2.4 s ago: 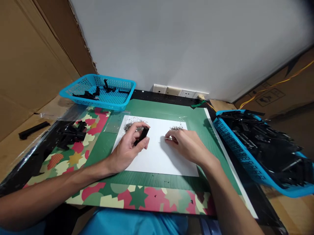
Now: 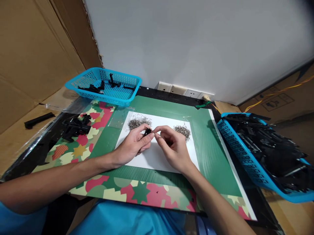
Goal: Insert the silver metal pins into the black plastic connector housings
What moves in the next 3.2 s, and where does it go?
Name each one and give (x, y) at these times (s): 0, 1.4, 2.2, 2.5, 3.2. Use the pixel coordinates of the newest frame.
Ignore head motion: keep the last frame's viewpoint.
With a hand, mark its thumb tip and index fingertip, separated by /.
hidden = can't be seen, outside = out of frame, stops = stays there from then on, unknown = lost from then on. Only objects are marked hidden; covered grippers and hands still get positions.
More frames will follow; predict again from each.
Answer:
black plastic connector housing: (147, 133) (146, 135) (148, 135) (154, 132) (156, 144)
small silver metal pins: (155, 133) (155, 136) (158, 136) (165, 132) (163, 141)
left hand: (155, 133)/(152, 134) (155, 136)/(152, 137) (156, 138)/(157, 134) (158, 142)/(164, 137) (158, 150)/(142, 159)
right hand: (156, 136)/(153, 135) (156, 137)/(156, 139) (159, 138)/(159, 138) (166, 132)/(166, 133) (164, 139)/(166, 144)

